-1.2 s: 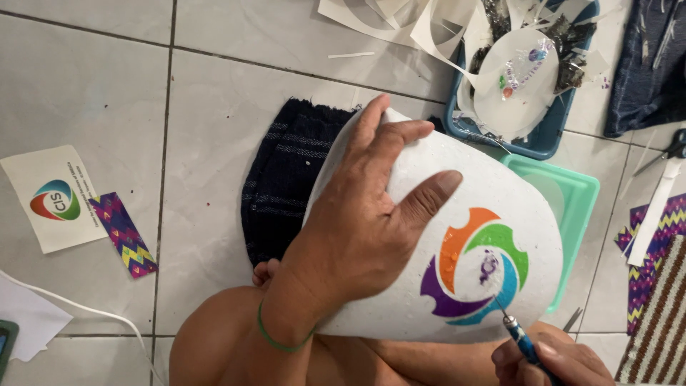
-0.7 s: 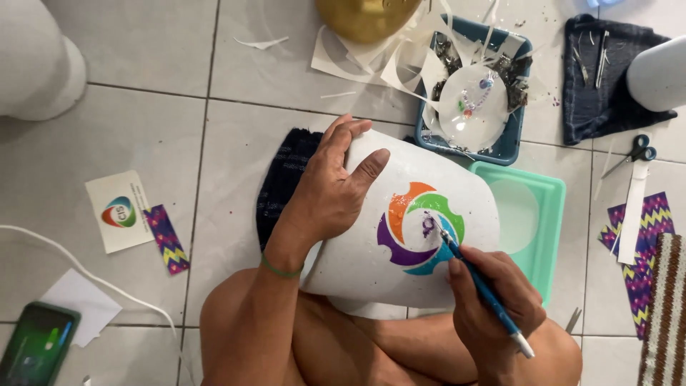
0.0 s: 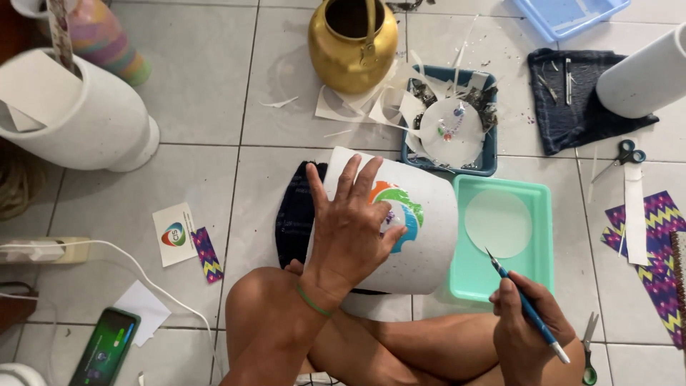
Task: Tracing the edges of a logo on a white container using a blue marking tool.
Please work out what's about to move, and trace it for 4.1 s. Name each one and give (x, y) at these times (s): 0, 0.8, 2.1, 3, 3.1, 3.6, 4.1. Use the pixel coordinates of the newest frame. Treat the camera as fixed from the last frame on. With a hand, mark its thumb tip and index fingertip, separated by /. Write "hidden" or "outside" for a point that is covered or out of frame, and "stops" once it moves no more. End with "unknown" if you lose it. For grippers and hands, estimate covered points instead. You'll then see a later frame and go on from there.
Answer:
white container with colorful logo: (384, 225) (377, 224) (369, 227) (369, 227) (369, 227) (383, 226) (388, 226)
blue pen-like craft knife: (528, 308) (537, 331) (523, 325) (523, 324) (522, 324) (482, 332) (454, 298)
small purple decal scrap: (390, 217) hidden (472, 111) (460, 114) stops
left hand: (403, 230)/(383, 219) (390, 216)/(383, 229) (497, 105)/(494, 107) (304, 160)/(298, 149) (290, 204)/(294, 196) (310, 230)/(314, 254) (321, 219)/(320, 246)
right hand: (509, 278)/(510, 275) (522, 307)/(522, 303) (506, 303)/(511, 297) (511, 301)/(513, 293) (511, 301)/(514, 291) (481, 298)/(485, 279) (448, 273)/(455, 256)

